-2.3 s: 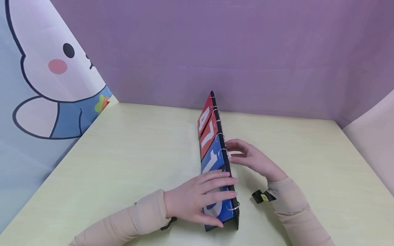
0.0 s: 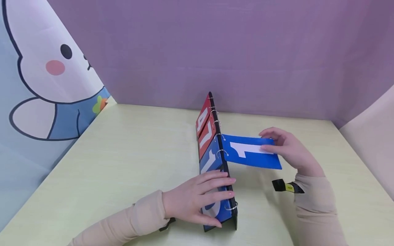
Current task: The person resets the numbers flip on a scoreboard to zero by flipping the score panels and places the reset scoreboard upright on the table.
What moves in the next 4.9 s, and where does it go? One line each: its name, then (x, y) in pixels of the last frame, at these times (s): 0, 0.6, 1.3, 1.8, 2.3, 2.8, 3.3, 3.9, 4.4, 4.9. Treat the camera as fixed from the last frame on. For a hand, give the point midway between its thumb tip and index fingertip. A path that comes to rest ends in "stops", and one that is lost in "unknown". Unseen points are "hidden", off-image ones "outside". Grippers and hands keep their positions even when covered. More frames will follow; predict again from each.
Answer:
blue score card 1/0: (251, 151) (256, 139) (256, 131) (253, 127) (244, 122) (220, 125) (190, 148) (197, 162) (208, 162) (211, 151)
right hand: (258, 141) (280, 123) (271, 122) (246, 133) (228, 143) (221, 148) (218, 156) (218, 160) (219, 159) (220, 156)

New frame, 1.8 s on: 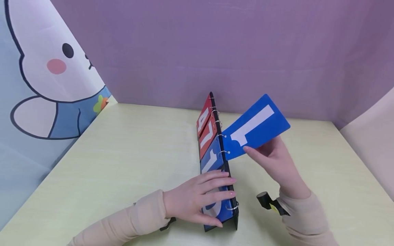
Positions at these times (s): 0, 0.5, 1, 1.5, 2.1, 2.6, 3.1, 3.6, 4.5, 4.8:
blue score card 1/0: (255, 127) (246, 122) (221, 125) (191, 148) (199, 161) (210, 162) (213, 151) stops
right hand: (248, 133) (229, 143) (222, 148) (220, 156) (219, 160) (220, 159) (222, 156) (238, 134) (233, 139) (232, 140)

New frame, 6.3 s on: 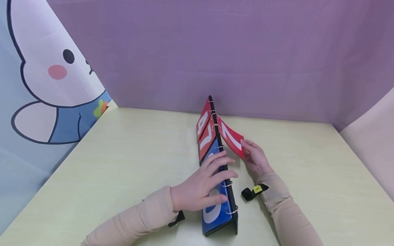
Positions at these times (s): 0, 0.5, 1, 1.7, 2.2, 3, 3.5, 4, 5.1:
red score card 7/6: (232, 138) (232, 138) (233, 136) (239, 131) (245, 119) (245, 109) (239, 102) (216, 98) (197, 136)
right hand: (240, 140) (240, 140) (242, 138) (255, 128) (264, 113) (242, 114) (222, 121) (218, 127) (213, 131)

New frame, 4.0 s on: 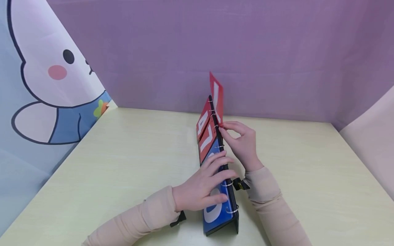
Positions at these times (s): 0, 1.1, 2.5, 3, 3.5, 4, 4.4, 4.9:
red score card 7/6: (217, 98) (197, 136) (206, 141) stops
right hand: (219, 126) (213, 131) (231, 136) (236, 137) (237, 136) (236, 136) (234, 138) (237, 134)

